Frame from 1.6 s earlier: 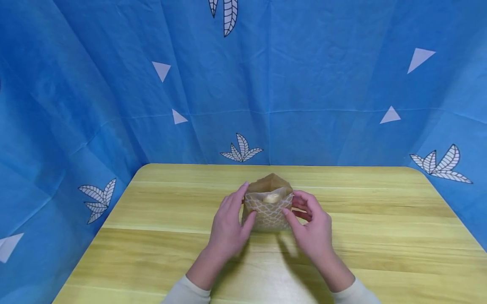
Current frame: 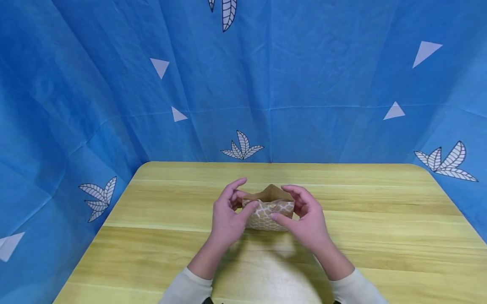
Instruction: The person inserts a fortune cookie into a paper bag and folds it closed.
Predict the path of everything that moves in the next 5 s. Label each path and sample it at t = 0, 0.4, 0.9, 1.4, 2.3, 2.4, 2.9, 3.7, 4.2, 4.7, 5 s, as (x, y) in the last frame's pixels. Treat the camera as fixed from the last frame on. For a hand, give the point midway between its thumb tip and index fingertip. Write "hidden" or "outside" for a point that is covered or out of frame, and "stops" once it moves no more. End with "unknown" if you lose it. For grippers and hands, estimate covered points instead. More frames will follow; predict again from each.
patterned brown paper bag: (268, 210) (270, 210) (270, 212) (269, 212) (269, 214) (268, 214) (268, 217) (268, 219) stops
left hand: (254, 190) (261, 194) (260, 193) (261, 191) (261, 194) (262, 194) (261, 195) (262, 196) (262, 198) (260, 193) (258, 192)

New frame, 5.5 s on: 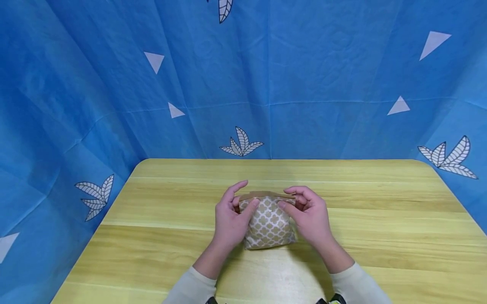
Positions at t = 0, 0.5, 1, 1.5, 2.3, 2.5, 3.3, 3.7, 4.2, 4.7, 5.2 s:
patterned brown paper bag: (269, 222) (271, 225) (270, 227) (273, 228) (266, 235) (267, 236) (264, 231) stops
left hand: (255, 190) (260, 202) (260, 197) (260, 191) (257, 192) (255, 192) (248, 189) stops
right hand: (283, 197) (284, 201) (283, 202) (278, 196) (280, 202) (283, 202) (284, 207) stops

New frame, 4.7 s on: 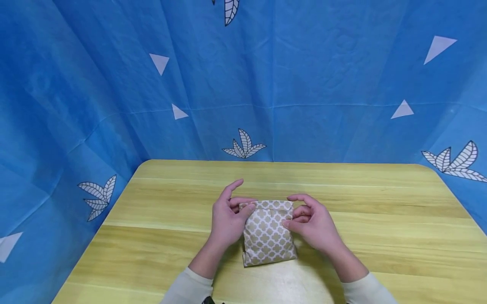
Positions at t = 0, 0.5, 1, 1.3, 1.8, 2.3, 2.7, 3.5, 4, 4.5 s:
patterned brown paper bag: (268, 233) (266, 231) (269, 235) (268, 239) (268, 242) stops
left hand: (251, 191) (249, 190) (253, 191) (254, 193) (254, 194) (253, 197) (258, 199) (256, 198) (253, 202) (251, 203)
right hand: (287, 210) (287, 212) (285, 201) (285, 203) (287, 204) (288, 206) (276, 208) (287, 205) (291, 208) (291, 211)

